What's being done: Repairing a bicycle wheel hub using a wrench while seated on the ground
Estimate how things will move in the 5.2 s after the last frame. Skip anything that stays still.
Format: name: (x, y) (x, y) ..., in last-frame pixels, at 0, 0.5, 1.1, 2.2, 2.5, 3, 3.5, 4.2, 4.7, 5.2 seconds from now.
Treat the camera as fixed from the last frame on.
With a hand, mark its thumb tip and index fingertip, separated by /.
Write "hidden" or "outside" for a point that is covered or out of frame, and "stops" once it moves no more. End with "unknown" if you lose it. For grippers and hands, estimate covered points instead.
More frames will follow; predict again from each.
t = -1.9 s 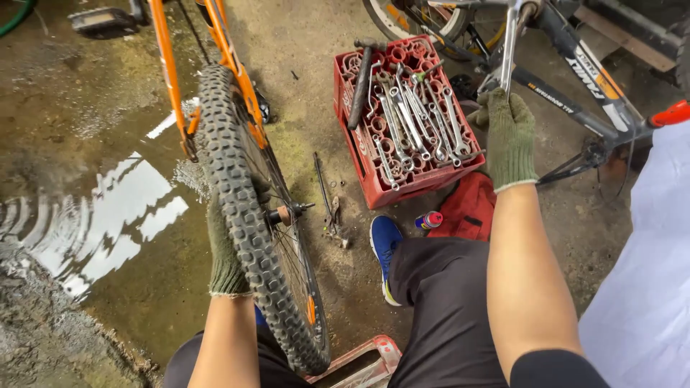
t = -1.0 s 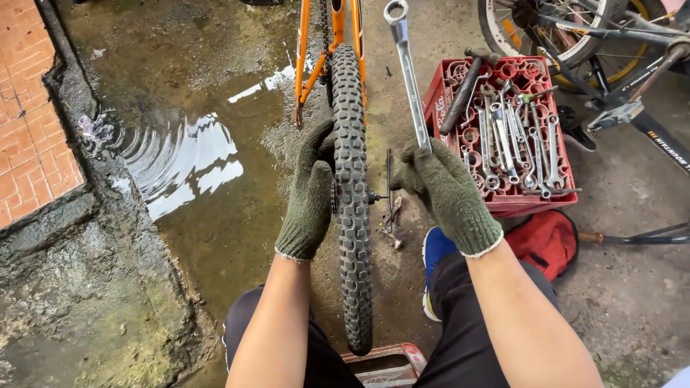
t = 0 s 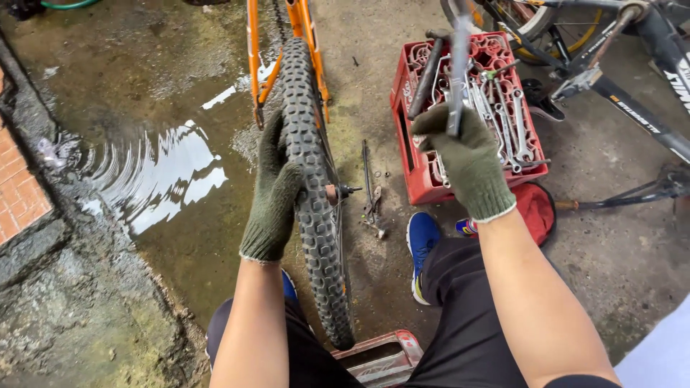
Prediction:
bicycle wheel with knobby tire: (318, 194) (313, 189) (319, 182) (312, 189) (317, 197) (309, 205) (318, 201) (330, 203) (337, 199) (340, 199)
long offset ring wrench: (457, 92) (659, 110) (540, 131) (567, 85) (485, 58) (290, 135) (283, 137) (342, 120) (349, 129) (355, 130)
silver combination wrench: (521, 126) (521, 126) (521, 126) (583, 46) (490, 13) (231, 105) (177, 129) (213, 154) (249, 191) (283, 223)
left hand: (294, 167)/(280, 117) (296, 169)/(282, 114) (303, 160)/(286, 111) (294, 168)/(275, 118) (304, 163)/(299, 126) (279, 156)/(292, 133) (285, 151)/(301, 138) (260, 143)/(275, 137) (261, 199)/(259, 191) (299, 228)/(307, 240)
right hand: (429, 133)/(429, 114) (594, 108)/(636, 77) (533, 140)/(526, 146) (544, 110)/(538, 122) (467, 102)/(461, 103) (304, 190)/(305, 172) (305, 191)/(301, 155) (310, 178)/(338, 146) (309, 187)/(333, 153) (335, 183)/(344, 155)

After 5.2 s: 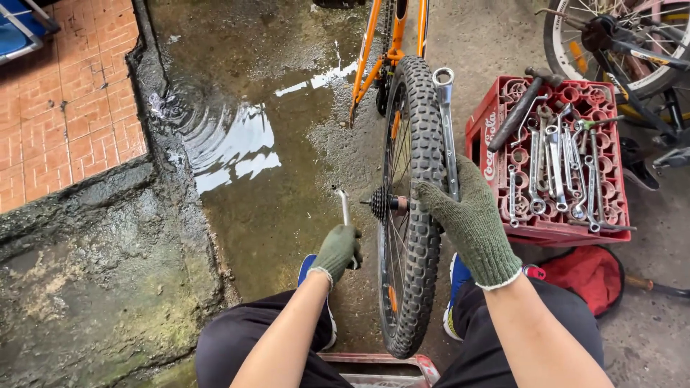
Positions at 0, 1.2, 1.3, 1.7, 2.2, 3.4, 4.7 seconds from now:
bicycle wheel with knobby tire: (411, 205) (413, 192) (413, 193) (420, 193) (413, 193) (400, 193) (400, 193)
long offset ring wrench: (450, 142) (458, 130) (459, 131) (460, 131) (458, 129) (462, 216) (443, 225)
silver combination wrench: (346, 213) (362, 217) (366, 220) (368, 218) (366, 218) (363, 214) (362, 214)
left hand: (353, 223)/(358, 236) (367, 234)/(367, 238) (368, 235)/(369, 238) (369, 236)/(368, 240) (367, 234)/(365, 240) (367, 226)/(362, 233) (365, 226)/(361, 233)
right hand: (417, 188)/(430, 164) (425, 179)/(450, 152) (424, 179)/(451, 151) (426, 178)/(451, 150) (440, 178)/(443, 155) (468, 232)/(475, 238) (444, 233)/(449, 240)

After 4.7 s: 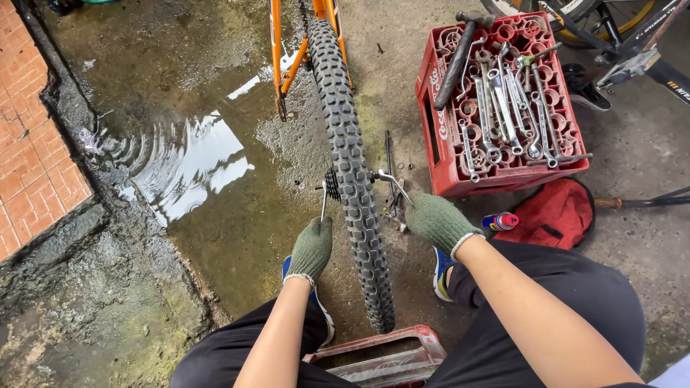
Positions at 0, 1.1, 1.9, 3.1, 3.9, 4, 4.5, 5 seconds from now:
bicycle wheel with knobby tire: (351, 180) (351, 180) (351, 180) (358, 181) (365, 181) (368, 180) (345, 184) (340, 186)
long offset ring wrench: (408, 198) (396, 196) (396, 200) (405, 215) (395, 209) (394, 209) (388, 205) (375, 145)
left hand: (328, 219)/(328, 226) (327, 212)/(337, 229) (328, 214)/(338, 234) (327, 212)/(339, 231) (326, 217)/(337, 238) (326, 217)/(337, 238) (319, 222)/(332, 241) (322, 224)/(333, 242)
right hand: (411, 207)/(417, 212) (395, 203)/(397, 209) (397, 211)/(400, 214) (401, 194)/(402, 199) (387, 204)/(392, 201) (382, 197)/(387, 194) (377, 174)/(378, 176) (374, 165)/(371, 162)

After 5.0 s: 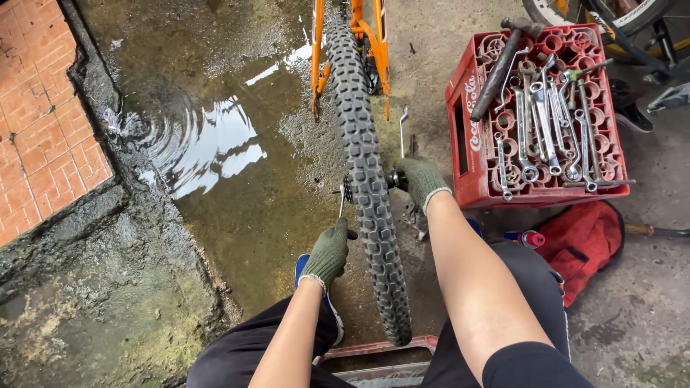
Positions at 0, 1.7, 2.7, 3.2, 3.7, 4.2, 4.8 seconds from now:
bicycle wheel with knobby tire: (367, 183) (374, 179) (376, 177) (377, 177) (377, 177) (379, 179) (382, 181)
long offset ring wrench: (402, 143) (428, 209) (429, 203) (421, 211) (421, 207) hidden hidden
right hand: (400, 164)/(397, 160) (449, 240)/(447, 234) (430, 227)/(433, 227) (424, 235)/(423, 242) (424, 226)/(430, 227) (410, 197)/(420, 199) (404, 166)/(402, 174)

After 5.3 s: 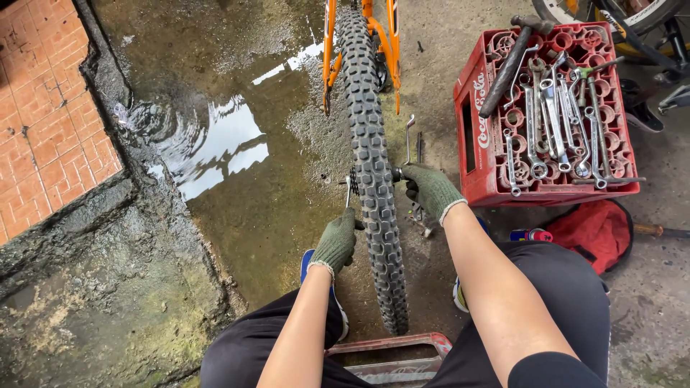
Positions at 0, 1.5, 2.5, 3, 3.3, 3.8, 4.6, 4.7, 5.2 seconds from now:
bicycle wheel with knobby tire: (373, 177) (383, 175) (378, 175) (379, 175) (379, 175) (388, 174) (384, 173) stops
long offset ring wrench: (409, 145) (407, 122) (405, 145) (413, 126) (420, 205) (416, 115) (403, 138) (402, 141) (411, 117)
right hand: (398, 169)/(404, 168) (407, 175)/(409, 172) (396, 166)/(401, 167) (404, 176)/(410, 159) (415, 188)/(404, 171) (409, 172)/(409, 173) (402, 167)/(403, 166) (401, 164)/(402, 162) (410, 158)/(409, 149)

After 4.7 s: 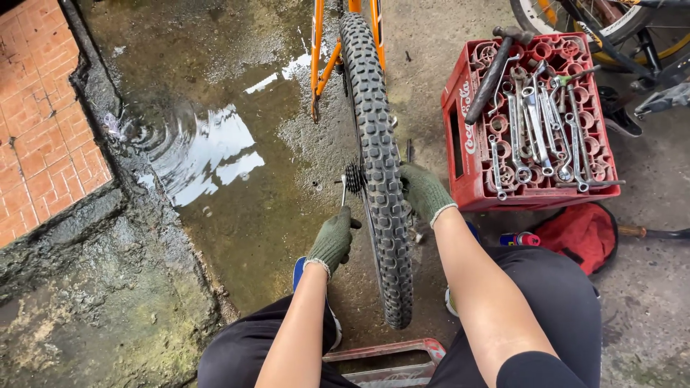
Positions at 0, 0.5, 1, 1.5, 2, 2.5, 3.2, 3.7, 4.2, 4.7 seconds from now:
long offset ring wrench: (396, 145) (405, 122) (423, 196) (411, 218) (411, 205) (411, 202) (402, 133) (412, 133) (425, 195) (422, 196)
right hand: (395, 168)/(396, 166) (404, 161)/(403, 153) (401, 171)/(400, 161) (395, 175)/(412, 159) (395, 180)/(404, 163) (405, 173)/(400, 168) (394, 165)/(408, 151) (397, 170)/(401, 150) (411, 190)/(402, 180) (431, 206)/(426, 201)

